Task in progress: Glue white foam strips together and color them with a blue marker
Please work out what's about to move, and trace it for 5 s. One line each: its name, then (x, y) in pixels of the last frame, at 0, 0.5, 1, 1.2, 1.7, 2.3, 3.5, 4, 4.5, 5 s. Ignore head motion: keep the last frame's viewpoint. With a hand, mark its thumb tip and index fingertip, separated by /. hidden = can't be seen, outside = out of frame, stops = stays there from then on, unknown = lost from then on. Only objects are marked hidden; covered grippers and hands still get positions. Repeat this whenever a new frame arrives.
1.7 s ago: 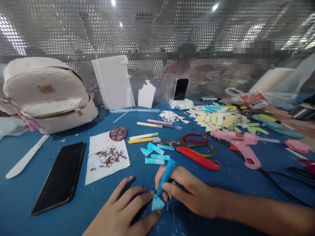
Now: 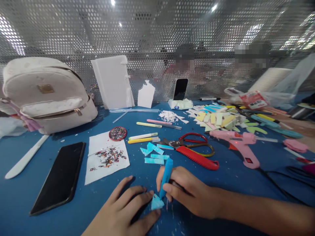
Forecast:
blue marker: (166, 178) (164, 179) (166, 177) (165, 182) (165, 181) (166, 183) (166, 186) (164, 181) (164, 180) (166, 178)
left hand: (154, 219)/(161, 211) (154, 217)/(159, 210) (155, 216)/(160, 210) (154, 219)/(160, 211) (154, 218)/(162, 210) (153, 224)/(162, 210) (151, 220)/(162, 211) (151, 221)/(162, 210) (150, 223)/(162, 213) (155, 222)/(155, 200)
right hand: (161, 184)/(162, 197) (160, 184)/(162, 196) (162, 185)/(160, 195) (163, 188)/(162, 199) (162, 190)/(160, 201) (163, 192)/(157, 201) (164, 194)/(160, 204) (161, 188)/(161, 199) (161, 188)/(162, 197) (162, 183)/(160, 191)

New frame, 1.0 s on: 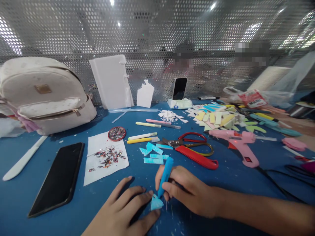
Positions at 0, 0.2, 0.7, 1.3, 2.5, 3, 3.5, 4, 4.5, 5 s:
blue marker: (165, 177) (164, 182) (165, 181) (165, 184) (165, 186) (164, 182) (163, 181) (165, 178) (169, 173) (168, 184)
blue-and-white foam triangle: (156, 203) (156, 203) (156, 203) (156, 204) (155, 203) (156, 203) (156, 203) (156, 202) (168, 210) (161, 211)
left hand: (154, 217)/(159, 211) (153, 220)/(159, 211) (153, 219)/(161, 210) (152, 225)/(162, 210) (151, 221)/(161, 212) (150, 221)/(162, 211) (149, 223)/(162, 213) (154, 222)/(154, 200) (151, 221)/(159, 207) (159, 225)/(162, 205)
right hand: (161, 185)/(159, 196) (162, 189)/(161, 199) (162, 191)/(159, 202) (162, 192)/(156, 202) (163, 195)/(160, 204) (160, 188)/(161, 199) (160, 189)/(161, 198) (161, 184)/(159, 191) (162, 178)/(161, 186) (164, 202)/(169, 208)

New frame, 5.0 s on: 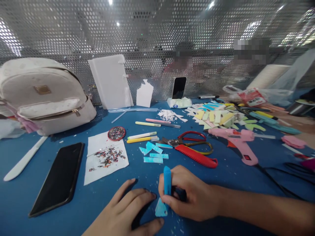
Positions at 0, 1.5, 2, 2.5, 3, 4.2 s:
blue marker: (167, 182) (165, 173) (170, 176) (167, 176) stops
blue-and-white foam triangle: (161, 209) (158, 197) (156, 203) stops
left hand: (159, 222)/(162, 204) (153, 214)/(163, 209) (152, 219)/(162, 211) stops
right hand: (163, 200)/(169, 206) (157, 178)/(160, 187) (159, 180)/(164, 187) (155, 183)/(161, 188) (156, 181)/(160, 188) (157, 185)/(159, 193)

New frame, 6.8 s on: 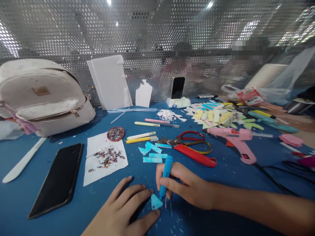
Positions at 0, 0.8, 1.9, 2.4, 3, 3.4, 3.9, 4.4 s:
blue marker: (166, 176) (183, 193) (194, 213) (202, 234) (192, 184) (182, 185) (177, 181) (175, 181)
blue-and-white foam triangle: (156, 203) (134, 157) (140, 158) stops
blue-and-white foam strip: (153, 160) (153, 160) (153, 160) (153, 161) (157, 197) (155, 202) (156, 195) (156, 195)
left hand: (149, 224)/(162, 212) (126, 169)/(139, 163) (141, 156)/(143, 152) (150, 164)/(148, 158) (147, 192)/(151, 193) (154, 226)/(148, 204) (145, 218)/(157, 208) (145, 213)/(155, 205)
right hand: (157, 181)/(161, 193) (176, 200)/(177, 209) (180, 227)/(174, 225) outside (174, 183)/(167, 180) (164, 178)/(164, 190) (159, 176)/(171, 189) (157, 175)/(168, 187)

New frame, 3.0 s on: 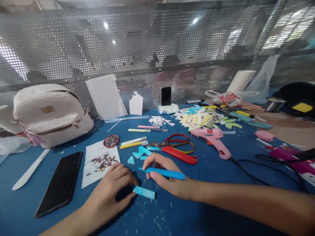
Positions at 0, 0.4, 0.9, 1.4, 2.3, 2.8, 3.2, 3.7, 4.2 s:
blue marker: (163, 173) (157, 174) (152, 170) (151, 171) (152, 170) (154, 171) (155, 173) (151, 137) hidden
blue-and-white foam strip: (144, 192) (140, 194) (143, 190) (143, 190) (145, 192) (144, 189) (144, 189) (141, 185) (144, 179)
left hand: (134, 186)/(137, 187) (136, 211)/(134, 197) (129, 204)/(142, 199) (129, 201)/(141, 197) (140, 220)/(142, 196) (131, 201)/(141, 197) (135, 204)/(141, 196) (132, 184)/(137, 188) (139, 179)/(140, 175)
right hand: (150, 173)/(145, 172) (145, 172)/(146, 182) (140, 170)/(151, 181) (140, 170)/(150, 180) (140, 167)/(151, 181) (141, 167)/(151, 181) (142, 170)/(146, 179) (150, 147)/(156, 150) unknown

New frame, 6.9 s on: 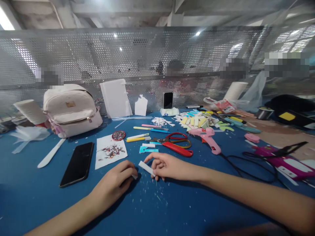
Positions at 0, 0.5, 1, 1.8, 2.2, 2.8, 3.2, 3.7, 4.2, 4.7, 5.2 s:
blue-and-white foam triangle: (135, 176) (135, 175) (140, 176) (138, 174) (138, 174) (138, 175) (138, 174) (138, 171) (138, 171) (138, 172) (139, 174)
blue-and-white foam strip: (147, 168) (148, 175) (151, 180) (146, 174) stops
blue-and-white foam strip: (151, 151) (151, 151) (151, 151) (152, 151) (154, 159) (155, 168) (154, 166) (151, 171) stops
blue-and-white foam strip: (149, 146) (149, 146) (149, 146) (149, 146) (149, 146) (149, 146) (149, 146) (149, 146) (149, 146) (157, 154) (158, 170)
left hand: (130, 176)/(138, 179) (133, 177)/(138, 170) (138, 176)/(142, 171) (137, 177)/(143, 166) (138, 176)/(143, 167) (138, 176)/(143, 167) (138, 175)/(145, 166) (139, 173)/(146, 164) (140, 174)/(148, 163) (139, 174)/(146, 165) (143, 184)/(146, 158)
right hand: (153, 175)/(144, 165) (153, 176)/(146, 168) (156, 193)/(151, 178) (153, 155)/(152, 150) (156, 161)/(155, 159) (160, 179)/(148, 163) (157, 177)/(148, 162) (148, 185)/(148, 166) (150, 146)/(148, 144) (155, 153)/(151, 149) (162, 184)/(150, 162)

